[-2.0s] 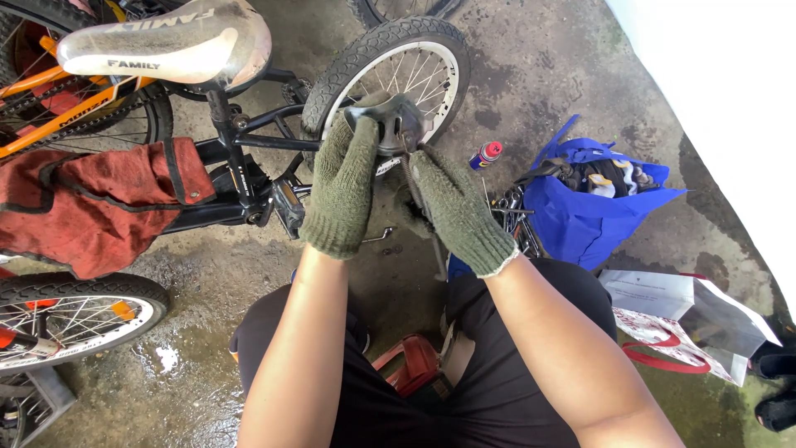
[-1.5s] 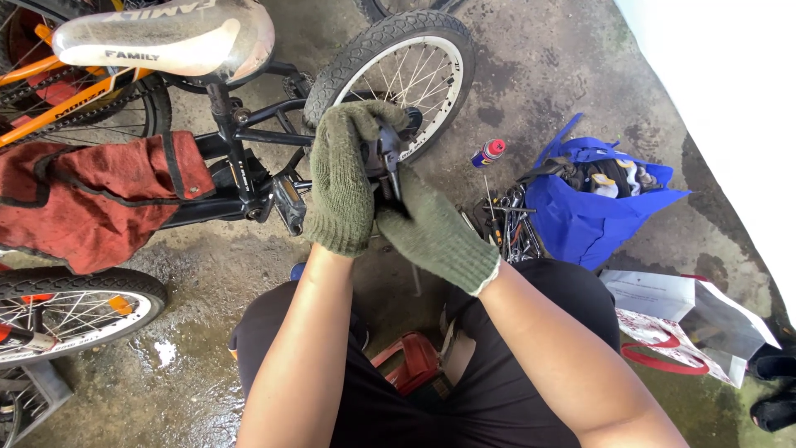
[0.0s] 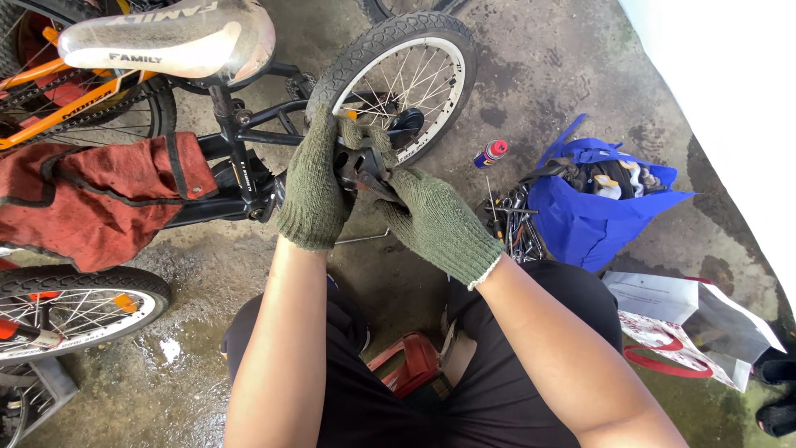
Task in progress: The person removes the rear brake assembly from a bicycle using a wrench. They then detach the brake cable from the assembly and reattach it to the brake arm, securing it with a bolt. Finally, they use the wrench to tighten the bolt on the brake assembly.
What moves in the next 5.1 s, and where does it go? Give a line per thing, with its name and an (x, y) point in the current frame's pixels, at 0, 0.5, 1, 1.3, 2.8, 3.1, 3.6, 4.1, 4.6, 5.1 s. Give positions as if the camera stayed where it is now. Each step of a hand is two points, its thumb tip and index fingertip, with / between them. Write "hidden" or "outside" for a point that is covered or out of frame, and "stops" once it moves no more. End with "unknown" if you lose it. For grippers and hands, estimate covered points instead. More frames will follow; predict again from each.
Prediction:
black metal kickstand with spring and mounting plate: (386, 192) (396, 170) (393, 196) (405, 179) (425, 168) (396, 174) (374, 187) (379, 186) (396, 174) (400, 168)
left hand: (324, 113)/(338, 136) (341, 113)/(364, 101) (382, 135)/(373, 148) (369, 122)/(368, 131) (333, 93)/(371, 131) (300, 94)/(330, 119) (291, 83)/(332, 116) (288, 89)/(331, 112) (306, 96)/(354, 114) (334, 95)/(370, 121)
right hand: (377, 205)/(380, 163) (383, 195)/(382, 180) (392, 220)/(401, 202) (423, 196)/(418, 170) (431, 185)/(456, 181) (403, 197)/(424, 207) (372, 233)/(379, 232) (368, 221)/(372, 193) (383, 189)/(389, 163) (385, 179)/(393, 159)

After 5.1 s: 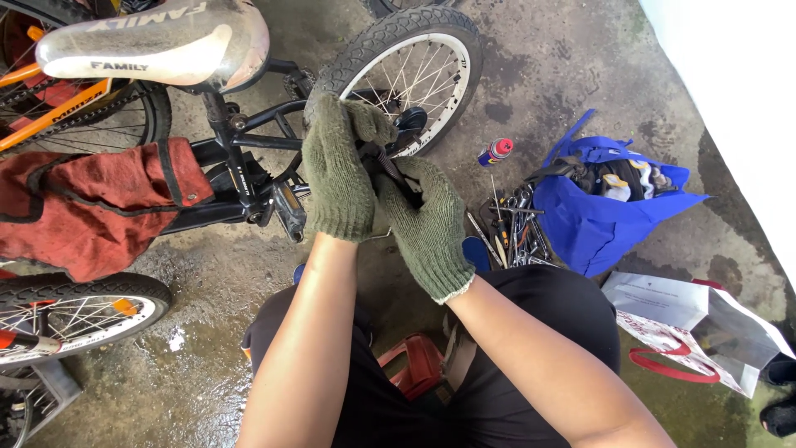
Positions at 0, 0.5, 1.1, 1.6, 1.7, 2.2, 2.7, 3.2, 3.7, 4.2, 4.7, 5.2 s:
black metal kickstand with spring and mounting plate: (398, 178) (398, 180) (404, 180) (401, 181) (385, 186) (405, 266) (440, 278) (381, 223) (404, 266) (398, 252) (395, 244) (386, 232)
left hand: (328, 105)/(366, 130) (327, 110)/(366, 133) (335, 112)/(369, 141) (334, 105)/(373, 138) (324, 107)/(366, 148) (321, 167)/(374, 216) (328, 158)/(368, 210) (325, 124)/(362, 176) (313, 128)/(356, 169) (329, 132)/(375, 175) stops
right hand: (383, 188)/(391, 167) (386, 186)/(395, 167) (388, 185)/(398, 163) (388, 189)/(392, 167) (391, 203)/(386, 175) (403, 249)/(383, 233) (402, 250)/(400, 256) (397, 227)/(388, 220) (387, 220)/(385, 209) (401, 212)/(391, 224) (397, 213)/(378, 227) (390, 216)/(382, 223)

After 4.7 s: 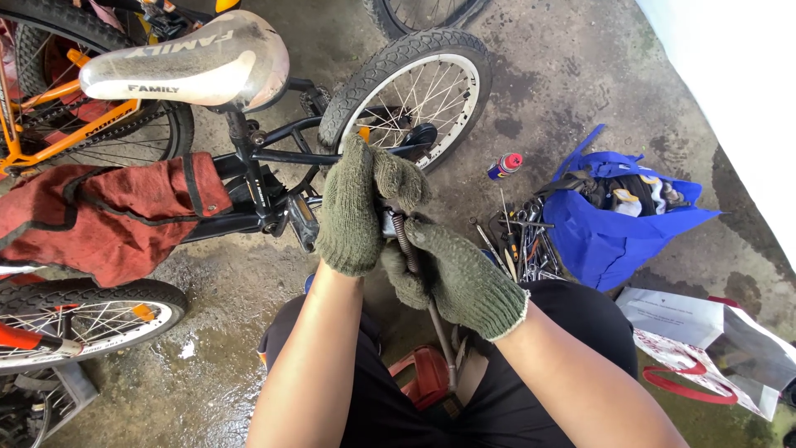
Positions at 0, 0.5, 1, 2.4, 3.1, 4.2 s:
black metal kickstand with spring and mounting plate: (409, 255) (400, 243) (401, 215) (404, 195) (430, 187) (409, 207)
left hand: (355, 143)/(388, 188) (353, 143)/(391, 185) (347, 136)/(389, 171) (376, 134)/(402, 142) (421, 140)/(417, 121) (391, 135)/(377, 144)
right hand: (411, 225)/(392, 239) (404, 227)/(396, 234) (408, 217)/(400, 221) (420, 202)/(417, 194) (407, 201)/(427, 155) (387, 222)/(403, 207)

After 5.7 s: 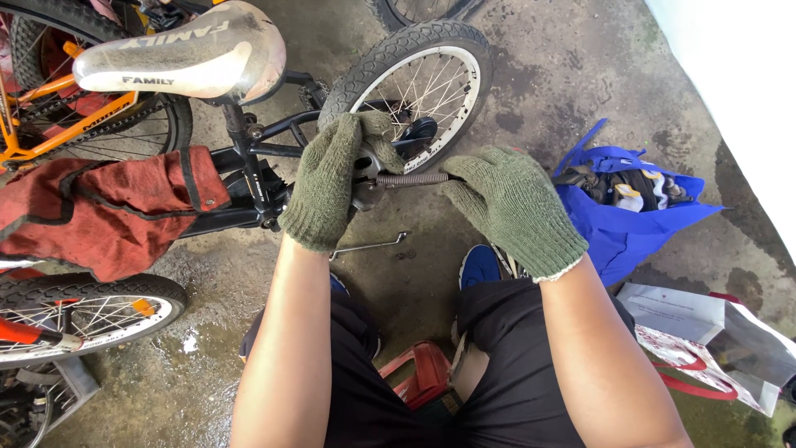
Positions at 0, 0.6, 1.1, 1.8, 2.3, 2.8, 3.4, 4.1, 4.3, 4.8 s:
black metal kickstand with spring and mounting plate: (420, 179) (420, 177) (386, 192) (376, 209) (379, 209) (383, 197) (388, 195) (412, 154) (417, 161) (425, 153)
left hand: (359, 120)/(369, 132) (354, 118)/(376, 129) (305, 113)/(336, 109) (315, 111)/(338, 119) (299, 121)/(348, 134) (291, 100)/(324, 92) (313, 103)/(335, 87) (361, 122)/(363, 105) (344, 112)/(352, 94) (376, 135)/(362, 90)
right hand: (449, 188)/(448, 166) (445, 185)/(445, 165) (400, 213)/(404, 200) (363, 247)/(370, 222) (373, 247)/(369, 206) (401, 201)/(381, 226) (419, 194)/(387, 205) (425, 181)/(425, 164) (419, 189)/(431, 158) (428, 178)/(441, 154)

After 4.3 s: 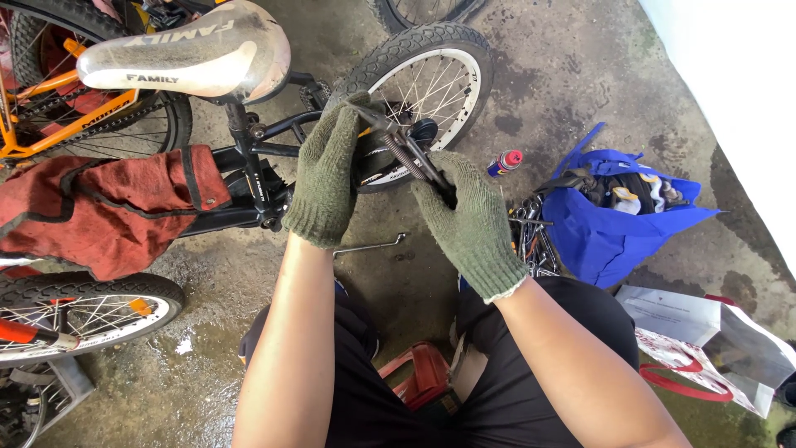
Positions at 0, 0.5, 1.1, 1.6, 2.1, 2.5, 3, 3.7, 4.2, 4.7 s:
black metal kickstand with spring and mounting plate: (420, 162) (428, 154) (394, 190) (375, 198) (377, 194) (389, 193) (406, 196) (400, 193) (399, 194) (393, 197)
left hand: (347, 112)/(356, 95) (379, 135)/(366, 90) (368, 133)/(345, 77) (296, 128)/(341, 107) (302, 121)/(326, 134) (318, 110)/(332, 129) (328, 123)/(346, 133) (311, 128)/(334, 142) (307, 126)/(336, 140) (315, 123)/(346, 136)
right hand: (422, 189)/(434, 159) (431, 178)/(444, 155) (400, 218)/(409, 194) (375, 227)/(387, 195) (382, 215)/(387, 187) (408, 209)/(405, 181) (420, 212)/(421, 183) (413, 213)/(414, 181) (408, 210)/(411, 186) (411, 224)/(410, 183)

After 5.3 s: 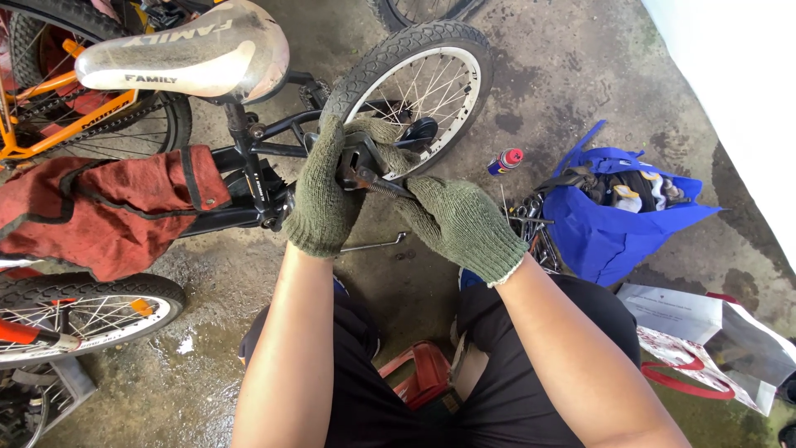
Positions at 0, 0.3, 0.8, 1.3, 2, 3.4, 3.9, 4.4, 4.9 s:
black metal kickstand with spring and mounting plate: (393, 188) (393, 183) (401, 165) (402, 164) (411, 161) (439, 162) (432, 219) (424, 228) (425, 217)
left hand: (306, 122)/(354, 127) (336, 118)/(384, 107) (354, 124)/(353, 85) (383, 128)/(367, 112) (371, 126)/(367, 126) (347, 120)/(341, 92) (358, 133)/(346, 108) (348, 142)/(346, 125) (338, 138)/(339, 127)
right hand: (402, 209)/(405, 171) (399, 205)/(397, 176) (417, 187)/(406, 174) (429, 184)/(412, 173) (409, 191)/(420, 168) (437, 176)/(437, 154) (443, 221)/(441, 219) (429, 232)/(433, 223) (438, 226)/(440, 219)

